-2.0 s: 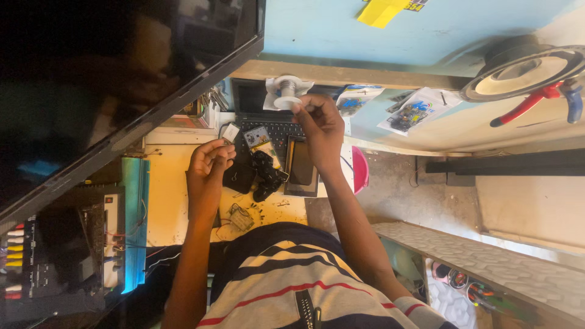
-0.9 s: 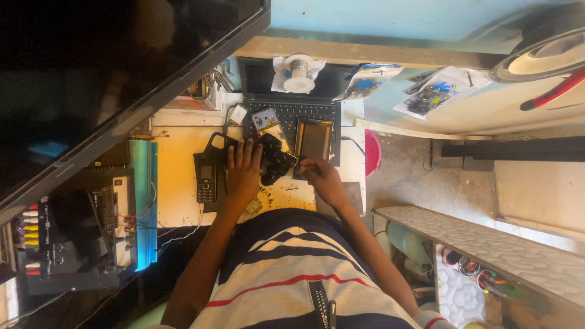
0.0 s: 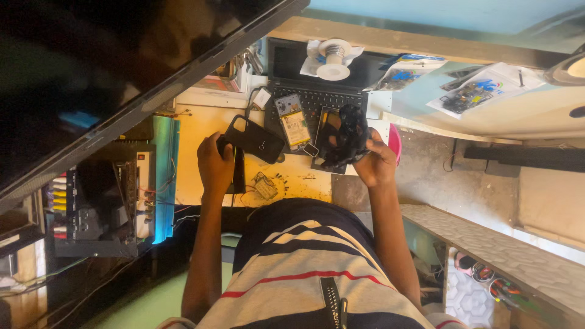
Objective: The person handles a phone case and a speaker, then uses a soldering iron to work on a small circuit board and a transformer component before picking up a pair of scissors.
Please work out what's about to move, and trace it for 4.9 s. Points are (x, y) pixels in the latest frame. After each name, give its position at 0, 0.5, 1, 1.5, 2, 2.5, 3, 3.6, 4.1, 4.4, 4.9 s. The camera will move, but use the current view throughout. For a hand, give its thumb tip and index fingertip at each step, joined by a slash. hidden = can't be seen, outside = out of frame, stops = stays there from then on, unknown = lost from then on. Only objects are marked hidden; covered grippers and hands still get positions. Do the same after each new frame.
black phone case with grey back panel: (255, 139) (258, 137) (239, 139) (194, 145) (199, 144) (202, 144) (202, 145) (196, 143) (227, 158) (282, 152) (310, 143)
crumpled black cloth: (347, 137) (332, 168) (318, 179) (314, 183) (313, 182) (315, 180) (316, 180) (316, 180) (312, 185) (310, 184) (337, 186)
left hand: (229, 148)/(220, 136) (234, 124)/(231, 123) (215, 120)/(216, 114) (194, 117)/(200, 114) (196, 117)/(202, 113) (198, 116)/(204, 110) (197, 116)/(197, 117) (192, 111)/(192, 110) (222, 120)/(221, 130) (268, 115)/(268, 118) (297, 149)/(298, 128)
right hand: (369, 141)/(360, 127) (336, 174)/(336, 176) (321, 185)/(323, 187) (317, 185)/(322, 187) (316, 184)/(320, 188) (317, 182)/(320, 184) (318, 182)/(321, 185) (317, 183)/(320, 185) (313, 177)/(311, 168) (291, 187)/(290, 182) (312, 187)/(314, 182)

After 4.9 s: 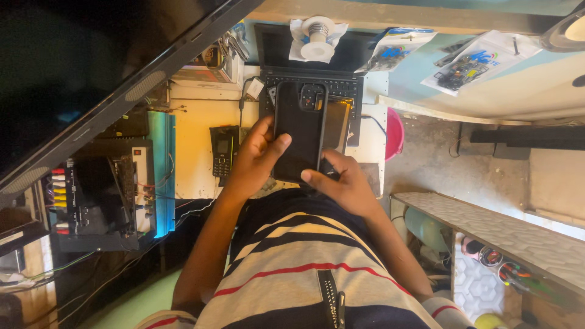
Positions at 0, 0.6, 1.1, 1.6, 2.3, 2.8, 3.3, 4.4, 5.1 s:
black phone case with grey back panel: (299, 131) (279, 146) (279, 147) (272, 148) (268, 152) (266, 153) (281, 155) (303, 169) (207, 128)
crumpled black cloth: (327, 172) (322, 195) (324, 197) (323, 197) (327, 193) (327, 190) hidden (330, 192) (326, 182)
left hand: (288, 139)/(289, 118) (265, 143)/(319, 141) (263, 144)/(318, 145) (249, 132)/(307, 140) (247, 137)/(304, 145) (243, 132)/(304, 141) (281, 150)/(319, 145) (295, 156)/(311, 150) (194, 130)/(189, 122)
right hand: (306, 177)/(308, 172) (307, 197)/(308, 196) (310, 198)/(311, 199) (312, 201)/(317, 203) (312, 195)/(314, 190) (309, 193)/(312, 190) (294, 189)/(289, 159) (307, 196)/(315, 188) (321, 175)/(326, 172)

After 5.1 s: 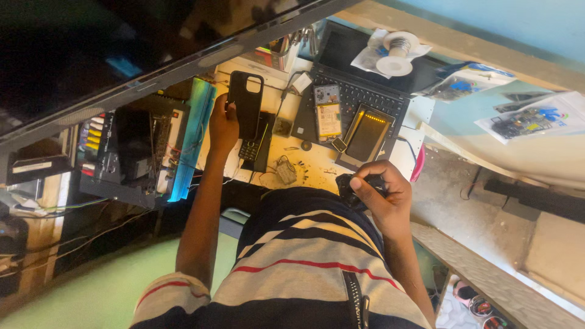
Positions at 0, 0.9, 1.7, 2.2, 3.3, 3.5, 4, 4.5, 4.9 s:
black phone case with grey back panel: (244, 103) (233, 101) (221, 113) stops
crumpled black cloth: (358, 189) (359, 187) (357, 188) (352, 175) (367, 202) (364, 199) (397, 187) (420, 151) (453, 97)
left hand: (234, 102)/(230, 93) (229, 106)/(211, 93) (283, 128)/(273, 111) (345, 147)/(357, 148) (358, 196)/(363, 183) (349, 186)/(353, 169) (378, 218)/(394, 186) (347, 132)/(353, 127) (329, 101)/(336, 98)
right hand: (355, 181)/(361, 179) (380, 161)/(371, 165) (367, 168)/(361, 173) (358, 174)/(360, 156) (382, 213)/(371, 186) (355, 214)/(358, 189) (425, 194)/(405, 165) (421, 156)/(426, 140) (440, 112)/(473, 85)

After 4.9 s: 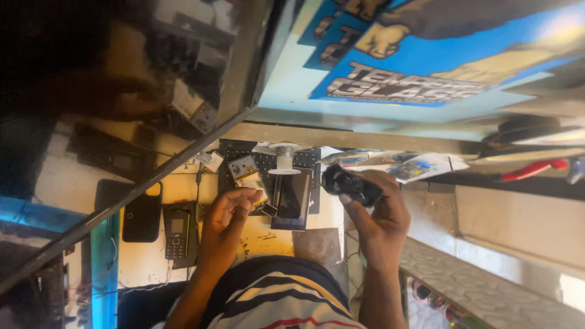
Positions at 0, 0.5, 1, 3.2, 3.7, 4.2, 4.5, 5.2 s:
crumpled black cloth: (350, 186) (295, 143) (367, 139) (344, 94) hidden hidden hidden (432, 102)
left hand: (250, 204)/(257, 195) (258, 208)/(264, 196) (265, 206)/(271, 196) unknown
right hand: (344, 199)/(362, 175) (317, 157)/(295, 138) (385, 160)/(376, 136) (337, 100)/(353, 82) (264, 62)/(269, 52) (158, 67)/(158, 58) unknown

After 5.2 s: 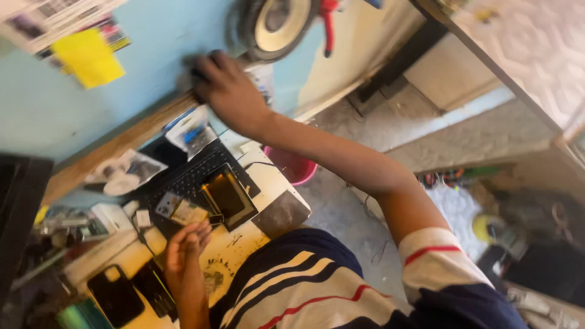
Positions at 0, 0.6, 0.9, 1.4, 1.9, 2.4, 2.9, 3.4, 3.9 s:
crumpled black cloth: (201, 73) (206, 80) (224, 131) (249, 133) (165, 106) (107, 169) (133, 149) (139, 139) (74, 205)
left hand: (190, 239)/(193, 227) (185, 253)/(188, 242) (187, 242)/(191, 231) (200, 232)/(204, 221) (200, 237)/(205, 225) (181, 245)/(185, 234) (168, 251)/(171, 239) (177, 254)/(181, 243) (170, 249)/(176, 235)
right hand: (203, 101)/(195, 89) (215, 94)/(198, 78) (236, 125)/(216, 122) (258, 121)/(246, 105) (192, 106)/(170, 88) (128, 160)/(88, 165) (140, 144)/(112, 149) (158, 149)/(132, 156) (88, 191)/(62, 212)

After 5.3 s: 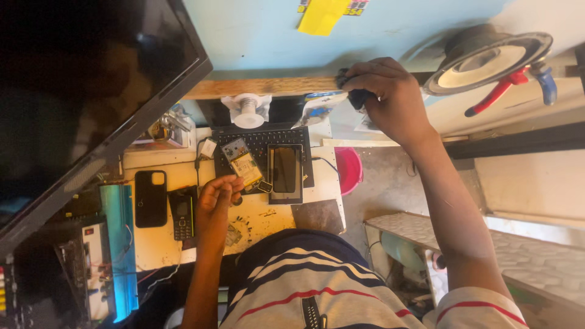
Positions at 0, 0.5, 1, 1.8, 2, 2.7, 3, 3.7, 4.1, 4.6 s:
crumpled black cloth: (356, 88) (315, 89) (368, 80) (386, 162) (368, 164) (353, 174) (353, 174) hidden hidden hidden
opened smartphone with exposed battery: (242, 162) (242, 162) (242, 162) (242, 162) (242, 162) (242, 162) (242, 162) (241, 159) (248, 156) (261, 149)
dark phone screen panel with amber tape: (285, 173) (285, 173) (285, 173) (285, 173) (285, 173) (296, 171) (297, 157) (292, 149) stops
left hand: (227, 186)/(233, 179) (266, 181)/(273, 173) (245, 189)/(251, 182) (300, 192)/(305, 187) (298, 199)/(301, 192) (295, 195)/(281, 192) (290, 186)/(286, 182) (260, 184)/(253, 178) (249, 165)/(235, 158) (262, 159)/(245, 148)
right hand: (363, 98)/(346, 86) (332, 98)/(316, 84) (381, 92)/(373, 73) (389, 163)/(387, 153) (392, 156)/(389, 148) (323, 197)/(318, 187) (324, 183)/(319, 177) (280, 172)/(276, 176) (264, 179)/(261, 169) (288, 185)/(282, 181)

